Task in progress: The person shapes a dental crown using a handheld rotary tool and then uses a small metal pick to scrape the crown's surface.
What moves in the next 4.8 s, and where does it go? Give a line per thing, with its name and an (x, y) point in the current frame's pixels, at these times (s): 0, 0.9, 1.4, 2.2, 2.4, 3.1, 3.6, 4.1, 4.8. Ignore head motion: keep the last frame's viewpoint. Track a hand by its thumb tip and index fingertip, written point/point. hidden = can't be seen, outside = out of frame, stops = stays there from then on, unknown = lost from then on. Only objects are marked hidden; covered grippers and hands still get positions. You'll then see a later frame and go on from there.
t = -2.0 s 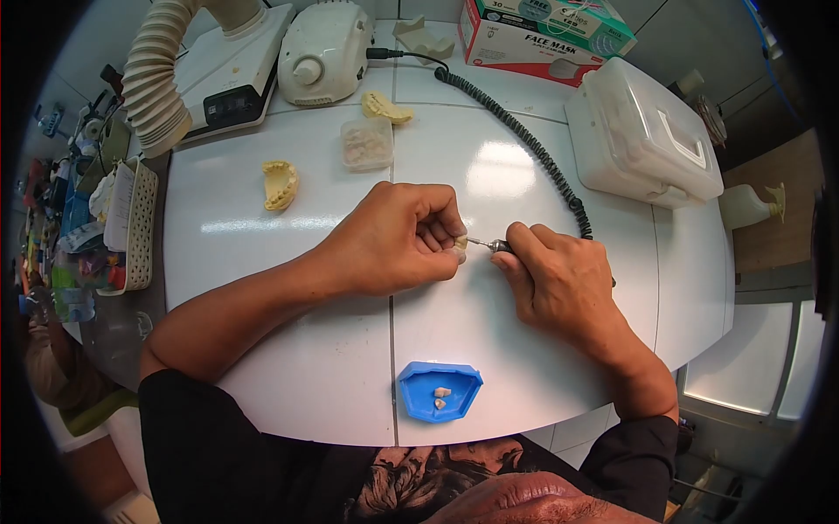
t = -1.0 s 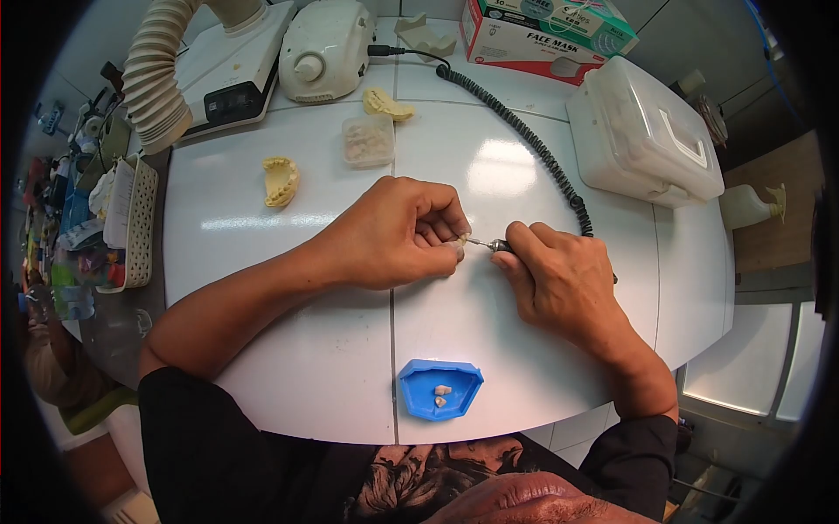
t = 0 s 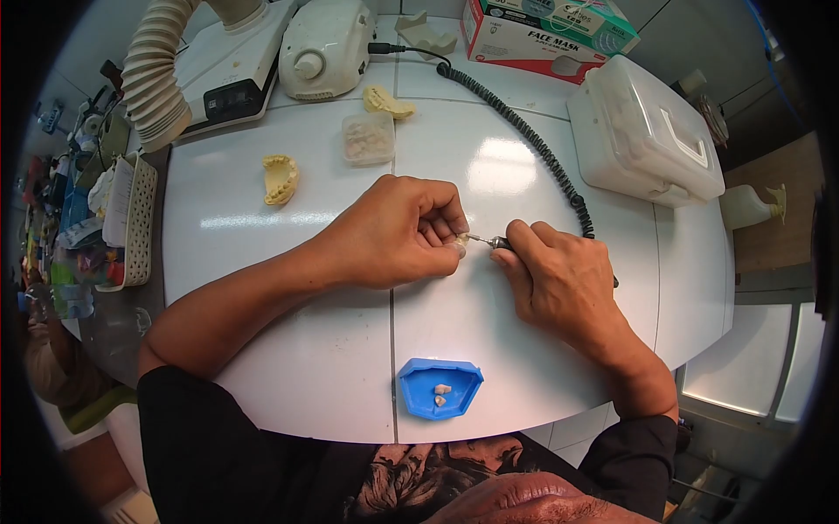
small ivory dental crown: (461, 238) (462, 239) (461, 239) (462, 240) (463, 237) (461, 226) stops
black rotary handpiece with coiled cord: (510, 245) (508, 249) (508, 247) (509, 252) (516, 244) (535, 239) (533, 239) (530, 239) (550, 216)
left hand: (459, 260)/(454, 242) (457, 260)/(452, 242) (459, 259)/(452, 242) (456, 259)/(451, 243) (460, 256)/(454, 238) (456, 242)/(456, 221) (453, 239)/(458, 221) (443, 231)/(462, 213) (448, 233)/(467, 215)
right hand: (495, 255)/(521, 252) (499, 257)/(520, 256) (495, 257)/(520, 255) (496, 259)/(520, 257) (501, 250)/(525, 252) (520, 243)/(537, 248) (519, 245)/(536, 247) (519, 247)/(537, 249) (538, 228)/(551, 211)

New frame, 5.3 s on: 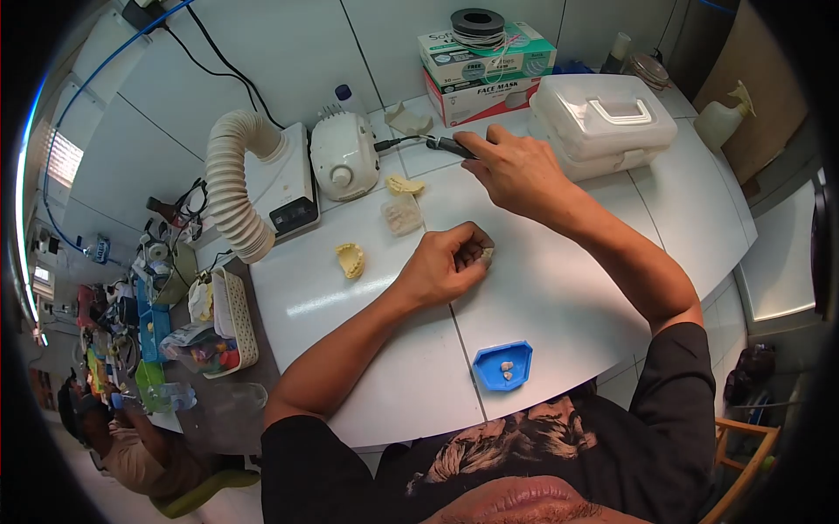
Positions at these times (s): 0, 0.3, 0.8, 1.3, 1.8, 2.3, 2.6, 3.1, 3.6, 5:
black rotary handpiece with coiled cord: (459, 149) (406, 112) (426, 118) (435, 122) (437, 126) (439, 130) stops
small thin metal pick: hidden hidden hidden hidden hidden (337, 108) (353, 65) (503, 199) stops
left hand: (488, 265)/(486, 252) (486, 267)/(486, 253) (485, 269)/(489, 256) (486, 268)/(488, 255) (485, 269)/(488, 255) (484, 266)/(486, 252) (481, 259)/(485, 244) (481, 253)/(473, 237) (395, 200)/(394, 171) (394, 184)/(383, 168)
right hand: (473, 167)/(473, 146) (402, 122)/(411, 107) (424, 128)/(433, 118) (437, 133)/(435, 123) (415, 127)/(418, 122) (338, 108)/(344, 103) (355, 83)/(364, 81) (504, 199)/(509, 194) (502, 206)/(508, 203) (503, 208)/(510, 203)

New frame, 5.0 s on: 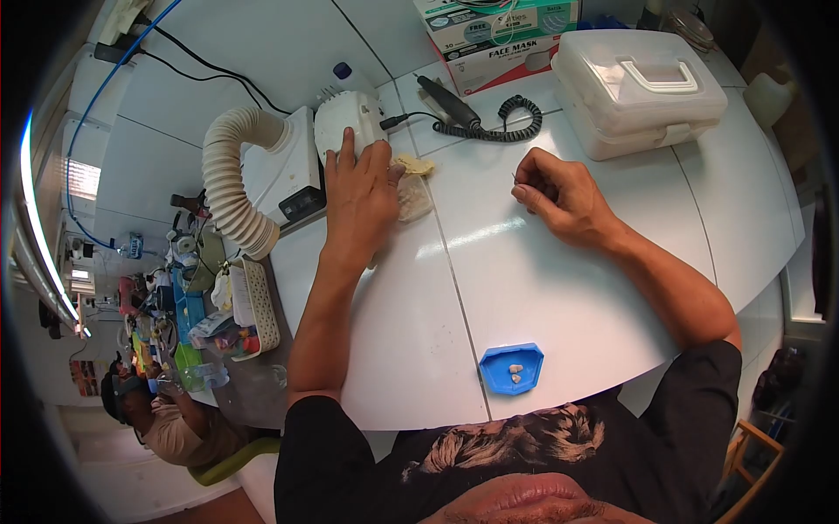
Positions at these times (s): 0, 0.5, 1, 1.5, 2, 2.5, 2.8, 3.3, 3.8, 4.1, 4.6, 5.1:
small thin metal pick: (514, 177) (515, 179) (513, 179) (520, 193) (504, 229) (503, 234) (502, 237) (502, 237) (502, 237) (501, 238) (502, 239) (505, 223)
left hand: (397, 167)/(385, 150) (361, 124)/(336, 109) (360, 124)/(334, 109) (497, 238)/(492, 220) (489, 244)/(489, 222) (494, 248)/(491, 229) (494, 250)/(492, 230) (491, 249)/(491, 230) (491, 249)/(491, 231) (492, 249)/(491, 231) (491, 250)/(491, 232) (494, 244)/(492, 222)
right hand: (518, 192)/(527, 187) (517, 193)/(527, 188) (516, 193)/(526, 189) (523, 206)/(531, 199) (523, 237)/(515, 226) (520, 242)/(516, 234) (523, 245)/(521, 239) (522, 243)/(519, 236) (522, 243)/(522, 237) (520, 244)/(522, 238) (522, 248)/(523, 242) (519, 228)/(521, 226)

